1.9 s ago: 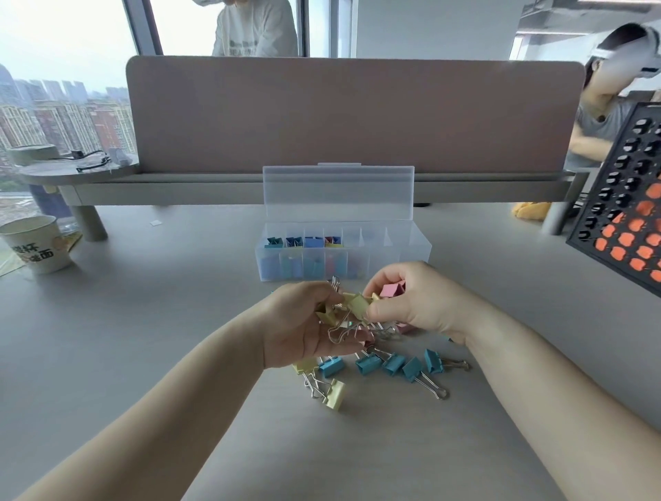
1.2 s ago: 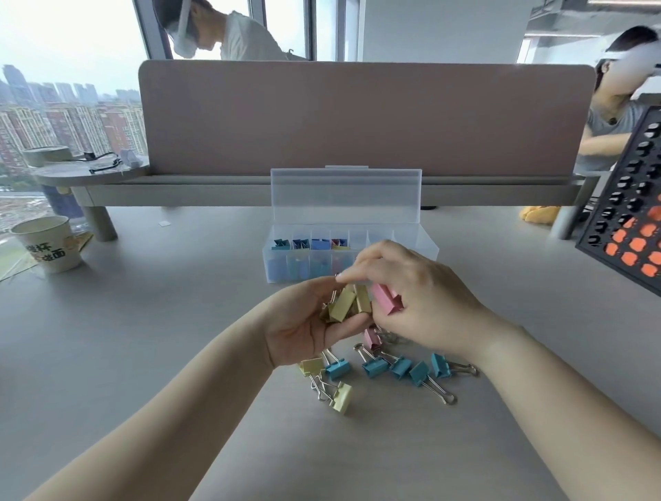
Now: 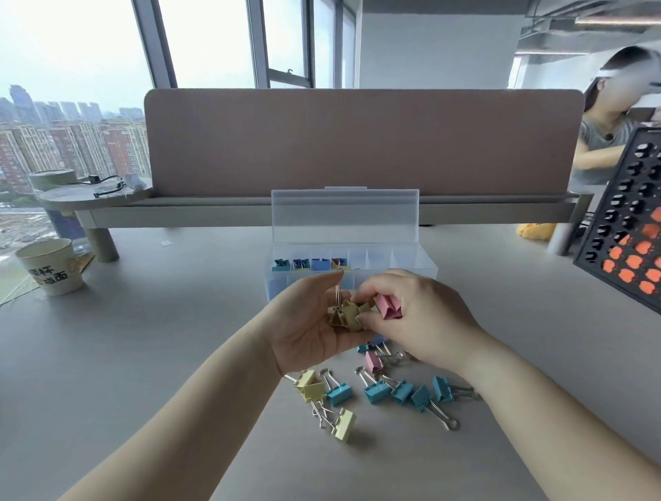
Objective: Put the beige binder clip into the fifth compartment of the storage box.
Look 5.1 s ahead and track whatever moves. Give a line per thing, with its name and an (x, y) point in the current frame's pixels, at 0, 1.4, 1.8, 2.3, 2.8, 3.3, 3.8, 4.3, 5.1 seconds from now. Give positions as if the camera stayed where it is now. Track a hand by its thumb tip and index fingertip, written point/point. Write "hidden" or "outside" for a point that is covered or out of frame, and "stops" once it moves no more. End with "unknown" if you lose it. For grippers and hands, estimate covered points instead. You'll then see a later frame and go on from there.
bunch of beige binder clips: (346, 315) (385, 224) (388, 258) (387, 287) stops
bunch of pink and beige binder clips: (387, 306) (412, 238) (408, 253) (408, 252) (408, 251) (422, 254) (427, 253) (423, 243) (408, 240)
left hand: (348, 277)/(377, 300) (387, 245)/(373, 214) (381, 260)/(377, 258) (383, 268)/(378, 270) (389, 271)/(381, 276) (373, 263)/(384, 266) (384, 266)/(378, 274) (400, 219)/(405, 220) (405, 217)/(396, 219)
right hand: (357, 316)/(349, 295) (386, 222)/(382, 223) (383, 253)/(378, 253) (390, 275)/(382, 268) (388, 253)/(399, 256) (405, 232)/(407, 251) (412, 229)/(410, 247) (421, 239)/(407, 232) (409, 216)/(391, 221)

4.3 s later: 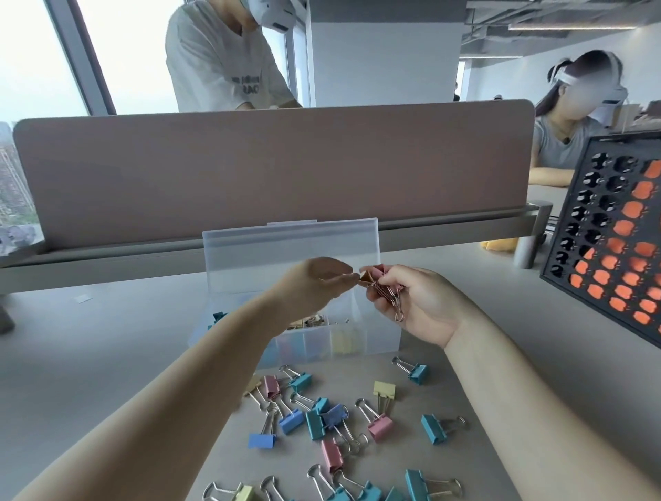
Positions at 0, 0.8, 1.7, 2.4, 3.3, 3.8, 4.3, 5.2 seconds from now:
bunch of pink and beige binder clips: (381, 286) (363, 287) (352, 285) (350, 288) (336, 262) (340, 302) (339, 311) (338, 315)
left hand: (351, 262)/(359, 261) (356, 261)/(347, 261) (367, 303)/(367, 306) (369, 303)/(373, 305) (349, 285)/(350, 291) (306, 267)/(306, 274) (311, 271)/(312, 276) (328, 302)/(341, 291)
right hand: (378, 280)/(362, 274) (360, 259)/(341, 264) (354, 270)/(338, 259) (355, 267)/(330, 268) (331, 265)/(325, 260) (333, 302)/(326, 294) (336, 309)/(330, 303) (373, 286)/(351, 301)

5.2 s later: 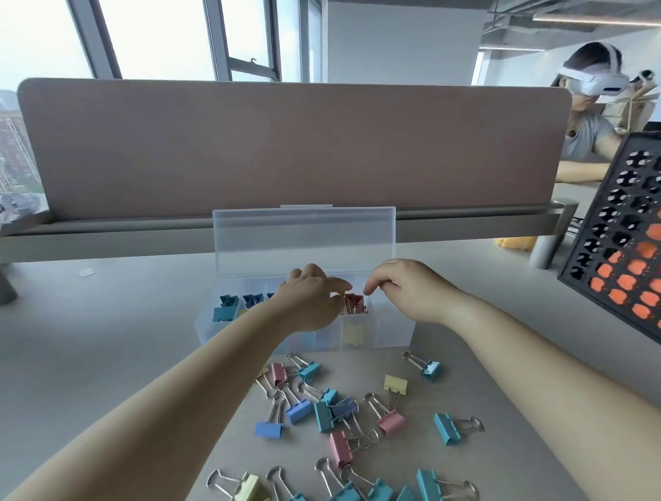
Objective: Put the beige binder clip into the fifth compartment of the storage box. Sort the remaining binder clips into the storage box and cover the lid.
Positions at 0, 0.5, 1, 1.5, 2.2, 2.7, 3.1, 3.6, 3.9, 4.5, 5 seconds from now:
bunch of assorted binder clips: (334, 418) (334, 418) (334, 418) (331, 415) (322, 421) (330, 426) (334, 408) (337, 394) (337, 389) (341, 382) (384, 347)
left hand: (340, 290)/(353, 280) (241, 379)/(240, 351) (263, 385)/(265, 371) (330, 477)/(326, 376) (290, 412)/(296, 369) outside/(323, 390) (325, 445)/(325, 405) (328, 422)/(319, 389) (325, 414)/(317, 383) (319, 370)/(306, 369) (335, 313)/(337, 325)
right hand: (388, 277)/(364, 291) (409, 365)/(401, 343) (397, 381)/(383, 369) (317, 486)/(314, 388) (361, 394)/(346, 365) outside/(320, 403) (333, 445)/(330, 393) (328, 420)/(343, 388) (345, 406)/(345, 383) (361, 378)/(360, 369) (394, 329)/(382, 326)

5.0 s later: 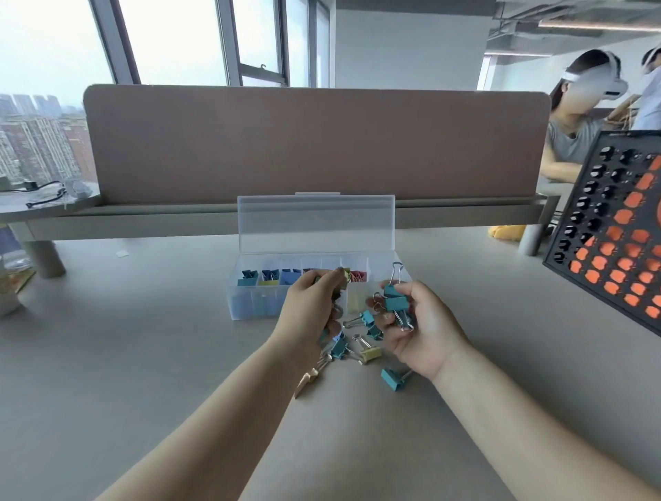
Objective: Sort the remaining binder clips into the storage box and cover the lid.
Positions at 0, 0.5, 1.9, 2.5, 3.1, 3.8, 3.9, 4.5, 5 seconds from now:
bunch of assorted binder clips: (382, 307) (401, 243) (388, 267) (387, 289) stops
handful of beige, blue and pink binder clips: (312, 374) (312, 374) (312, 374) (312, 374) (312, 374) (319, 351) (321, 349) (313, 348) (314, 343)
teal binder clip: hidden hidden (365, 318) (365, 318) (365, 318) (357, 319) (356, 319) stops
blue binder clip: hidden hidden (334, 333) (334, 333) (334, 333) (330, 331) (335, 333) (340, 350) (345, 345)
left hand: (342, 275)/(344, 285) (381, 224)/(384, 228) (376, 214)/(388, 258) (390, 228)/(386, 270) (331, 347)/(322, 308) (340, 363)/(323, 310) (343, 360)/(331, 317) (336, 357)/(318, 343) (330, 337)/(313, 346)
right hand: (390, 290)/(380, 287) (417, 223)/(408, 232) (395, 250)/(386, 252) (397, 272)/(384, 282) (373, 358)/(374, 321) (329, 386)/(340, 310) (328, 385)/(335, 310) (329, 368)/(342, 342) (348, 350)/(362, 351)

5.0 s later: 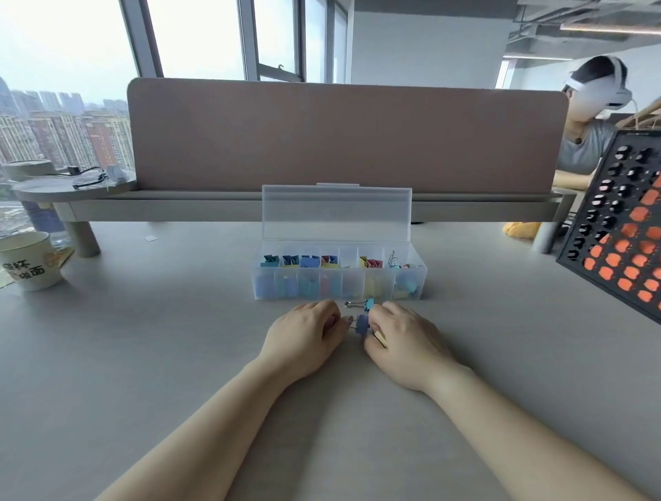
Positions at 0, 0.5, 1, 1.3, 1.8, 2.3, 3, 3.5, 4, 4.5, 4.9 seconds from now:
handful of beige, blue and pink binder clips: (332, 322) (314, 299) (317, 312) (318, 318) (316, 325) (319, 326) (318, 325) (343, 291) (364, 248) (358, 250) (363, 236)
large teal binder clip: (408, 361) (408, 361) (408, 361) (424, 376) (408, 310) (396, 261) (396, 261) (396, 261) (396, 261) (396, 261) hidden
left hand: (349, 315)/(332, 323) (332, 281)/(324, 306) (314, 269)/(328, 283) (317, 275)/(332, 288) (320, 274)/(333, 295) (323, 273)/(332, 290) (323, 273)/(332, 289) (352, 243)/(357, 264) (371, 206)/(381, 222) (364, 210)/(374, 223) (360, 204)/(375, 212)
right hand: (365, 327)/(378, 329) (382, 289)/(392, 310) (389, 332)/(420, 348) (378, 345)/(415, 347) (390, 226)/(413, 239) (389, 242)/(401, 238) (389, 220)/(385, 233) (407, 232)/(396, 238) (395, 240)/(407, 245) (394, 242)/(398, 247) (378, 214)/(378, 234)

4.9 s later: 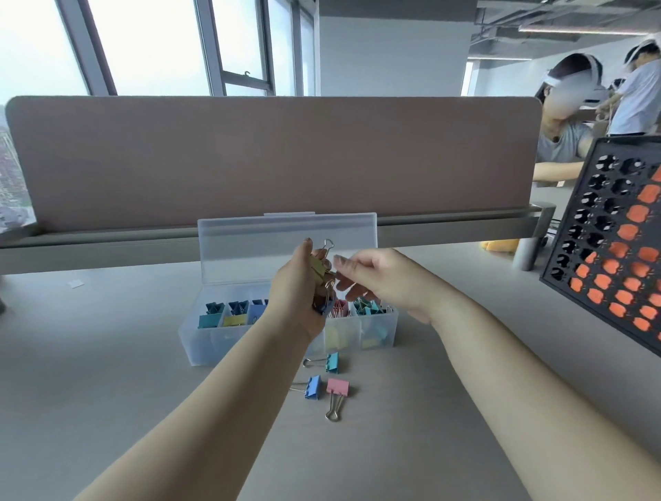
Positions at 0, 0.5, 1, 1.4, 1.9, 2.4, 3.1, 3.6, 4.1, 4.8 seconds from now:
handful of beige, blue and pink binder clips: (321, 275) (340, 260) (350, 257) (363, 267) (364, 274) (353, 280) hidden hidden (352, 273) hidden
left hand: (311, 242)/(330, 252) (312, 238)/(331, 243) (342, 230)/(346, 254) (364, 240)/(361, 266) (366, 233)/(370, 272) (347, 274)/(358, 273) (368, 248)/(367, 264) (343, 238)/(350, 259) (347, 262)/(343, 248) (369, 280)/(362, 274)
right hand: (331, 258)/(336, 277) (349, 262)/(352, 262) (378, 273)/(379, 277) (386, 273)/(370, 271) (362, 264)/(360, 277) (381, 278)/(387, 275) (363, 266)/(364, 251) (380, 254)/(380, 248) (378, 272)/(373, 276) (376, 264)/(373, 274)

